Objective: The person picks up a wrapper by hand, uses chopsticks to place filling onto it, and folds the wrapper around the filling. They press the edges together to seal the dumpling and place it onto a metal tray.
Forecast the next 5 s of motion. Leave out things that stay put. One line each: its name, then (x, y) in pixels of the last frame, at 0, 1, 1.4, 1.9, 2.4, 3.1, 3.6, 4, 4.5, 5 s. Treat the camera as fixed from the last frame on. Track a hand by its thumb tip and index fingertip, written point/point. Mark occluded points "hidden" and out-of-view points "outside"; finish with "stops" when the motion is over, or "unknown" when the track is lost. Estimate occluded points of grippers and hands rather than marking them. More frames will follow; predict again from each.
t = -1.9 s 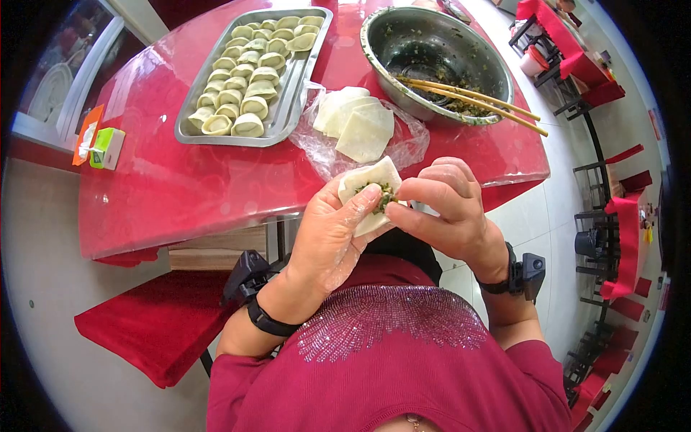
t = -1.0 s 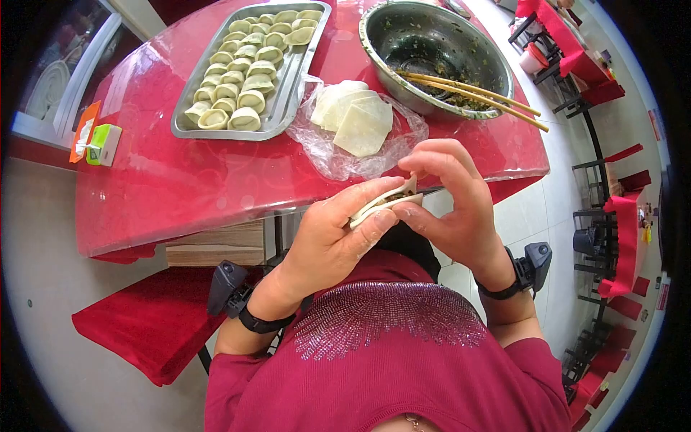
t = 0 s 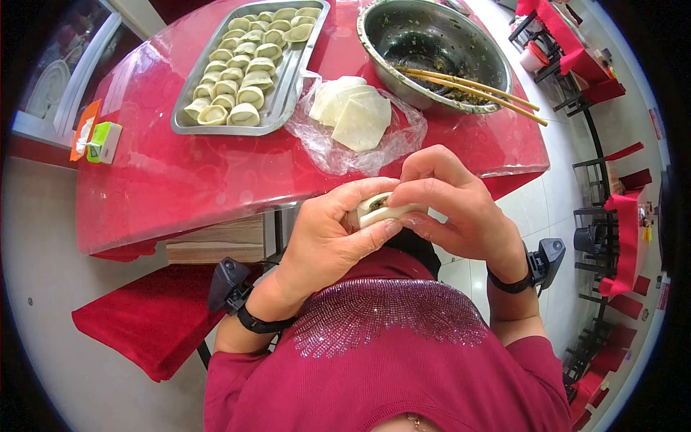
filled dumpling: (384, 210) (373, 212) (358, 201) (364, 197) (359, 204) (375, 197) (375, 208) (350, 204) (336, 202) (377, 213)
left hand: (397, 225)/(395, 184) (377, 210)/(377, 193) (345, 199)/(346, 187) (342, 193)/(344, 177) (344, 198)/(343, 182) (342, 205)/(337, 184) (344, 212)/(338, 196) (311, 195)/(313, 184) (298, 209)/(299, 191) (347, 215)/(350, 196)
right hand: (407, 216)/(400, 201) (389, 211)/(394, 193) (375, 208)/(381, 182) (384, 194)/(388, 182) (377, 189)/(379, 177) (405, 183)/(403, 172) (402, 195)/(406, 183) (373, 195)/(374, 180) (368, 190)/(369, 174) (398, 214)/(396, 190)

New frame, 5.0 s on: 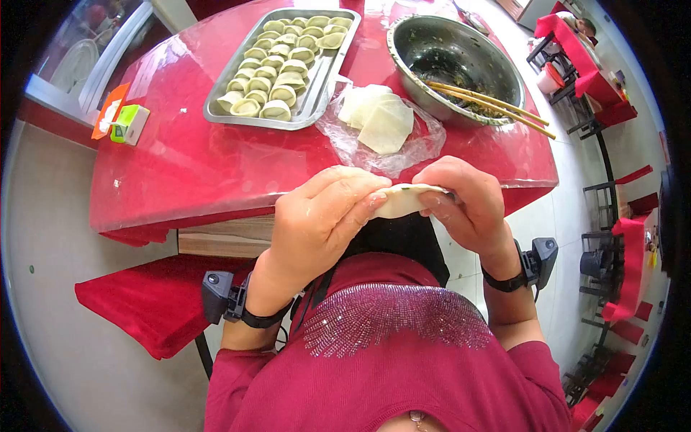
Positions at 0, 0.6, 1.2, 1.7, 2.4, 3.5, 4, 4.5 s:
filled dumpling: (402, 200) (403, 208) (391, 191) (409, 163) (410, 140) (384, 123) (321, 56) (328, 50)
left hand: (376, 198)/(379, 181) (391, 196)/(390, 186) (375, 202)/(381, 180) (394, 176)/(386, 169) (398, 168)/(407, 164) (364, 145)/(358, 132) (321, 54)/(322, 51) (322, 51)/(324, 41)
right hand: (420, 203)/(419, 181) (407, 197)/(412, 180) (417, 191)/(419, 171) (422, 176)/(424, 178) (411, 149)/(408, 158) (378, 130)/(366, 129) (380, 165)/(377, 136) (452, 179)/(446, 162)

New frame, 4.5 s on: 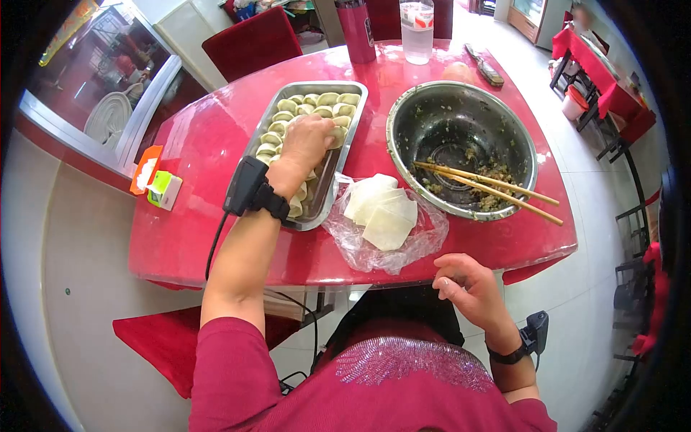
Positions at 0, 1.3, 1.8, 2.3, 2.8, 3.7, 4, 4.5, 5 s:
square dumpling wrapper: (390, 224) (391, 227) (353, 213) (372, 213) (346, 225) (337, 234) (327, 233) (322, 226) (247, 225)
pair of wooden chopsticks: (489, 187) (488, 186) (501, 189) (494, 177) (485, 157) stops
left hand: (330, 138)/(331, 127) (376, 238)/(374, 233) (331, 207)/(347, 197) (370, 214)/(370, 191) (319, 220)/(342, 203) (307, 231)/(330, 209) (298, 233)/(319, 211) (285, 224)/(308, 202) (219, 236)/(236, 209)
right hand: (442, 283)/(438, 265) (540, 193)/(533, 184) (554, 197)/(543, 186) (561, 185)/(559, 177) (348, 275)/(352, 216) (313, 306)/(327, 226) (332, 273)/(359, 201) (350, 275)/(354, 226) (536, 231)/(539, 212)

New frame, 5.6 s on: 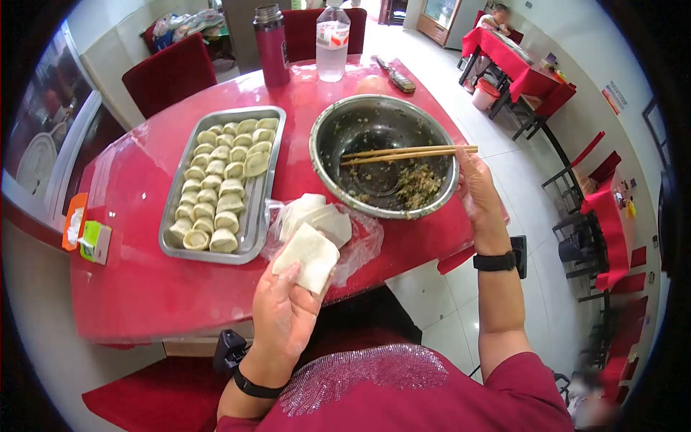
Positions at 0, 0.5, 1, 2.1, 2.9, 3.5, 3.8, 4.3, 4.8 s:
square dumpling wrapper: (307, 257) (344, 229) (332, 217) (342, 232) (346, 233) (352, 236) (354, 237) (352, 237) (328, 224)
pair of wooden chopsticks: (409, 153) (439, 142) (459, 157) (455, 153) (450, 159) (445, 164) (442, 165) (441, 172) (423, 175)
portion of meat and vegetable filling: hidden hidden hidden (382, 194) (378, 190) (375, 190) (372, 192) (369, 203) (359, 189)
left hand: (297, 265)/(301, 234) (336, 232)/(341, 206) (327, 218)/(335, 198) (336, 232)/(342, 216) (341, 230)/(345, 214) (348, 233)/(349, 219) (350, 232)/(350, 220) (347, 233)/(347, 217) (324, 223)/(323, 205)
right hand: (461, 149)/(454, 149) (460, 135)/(452, 134) (503, 143)/(491, 150) (512, 125)/(495, 134) (494, 128)/(479, 139) (491, 137)/(477, 146) (483, 138)/(470, 149) (484, 139)/(472, 152) (480, 148)/(471, 154)

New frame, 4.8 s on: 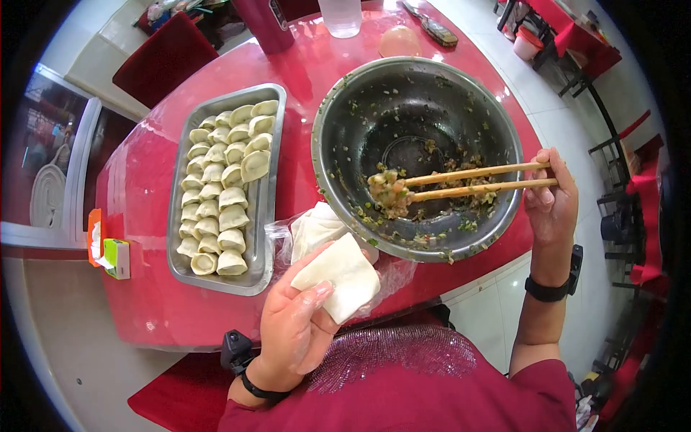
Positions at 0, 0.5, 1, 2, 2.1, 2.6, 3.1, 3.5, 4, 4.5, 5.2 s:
square dumpling wrapper: (338, 278) (377, 250) (356, 272) (372, 282) (364, 288) (339, 322) (326, 362) (285, 371) (296, 373) (313, 382) (303, 387)
pair of wooden chopsticks: (475, 181) (491, 204) (501, 251) (536, 199) (540, 206) (498, 177) stops
portion of meat and vegetable filling: (389, 192) (388, 216) (372, 251) (396, 241) (390, 245) (369, 272) (357, 309) (323, 318) (333, 308) (336, 315) (327, 331)
left hand: (330, 285)/(334, 242) (361, 259)/(380, 203) (343, 288)/(363, 233) (365, 314)/(379, 239) (361, 322)/(369, 246) (340, 336)/(341, 287) (323, 372)/(329, 336) (281, 376)/(282, 346) (275, 373)/(290, 343) (277, 371)/(310, 353) (288, 380)/(303, 361)
right hand: (554, 150)/(541, 158) (590, 176)/(573, 182) (629, 251)/(606, 253) (638, 233)/(624, 227) (616, 216)/(599, 210) (468, 307)/(466, 292) (361, 363)/(338, 363) (317, 374)/(290, 371) (337, 388)/(312, 386) (358, 394)/(345, 398) (334, 395)/(318, 397)

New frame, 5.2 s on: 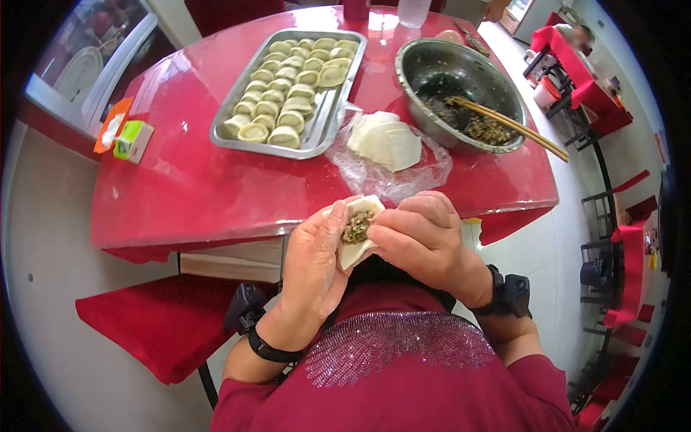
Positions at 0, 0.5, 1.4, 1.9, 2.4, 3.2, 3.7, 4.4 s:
square dumpling wrapper: (357, 229) (354, 232) (371, 236) (380, 248) (373, 237) (365, 223) (380, 217) (383, 230)
left hand: (347, 210)/(364, 200) (354, 222)/(364, 209) (372, 244)/(376, 218) (377, 250)/(381, 230) (369, 232)/(370, 220) (346, 213)/(354, 201) (353, 215)/(360, 205) (366, 229)/(364, 218)
right hand: (387, 248)/(378, 236) (383, 251)/(376, 243) (386, 242)/(394, 226) (391, 249)/(395, 234) (382, 240)/(389, 218) (386, 224)/(389, 214) (404, 213)/(410, 202) (407, 221)/(410, 211)

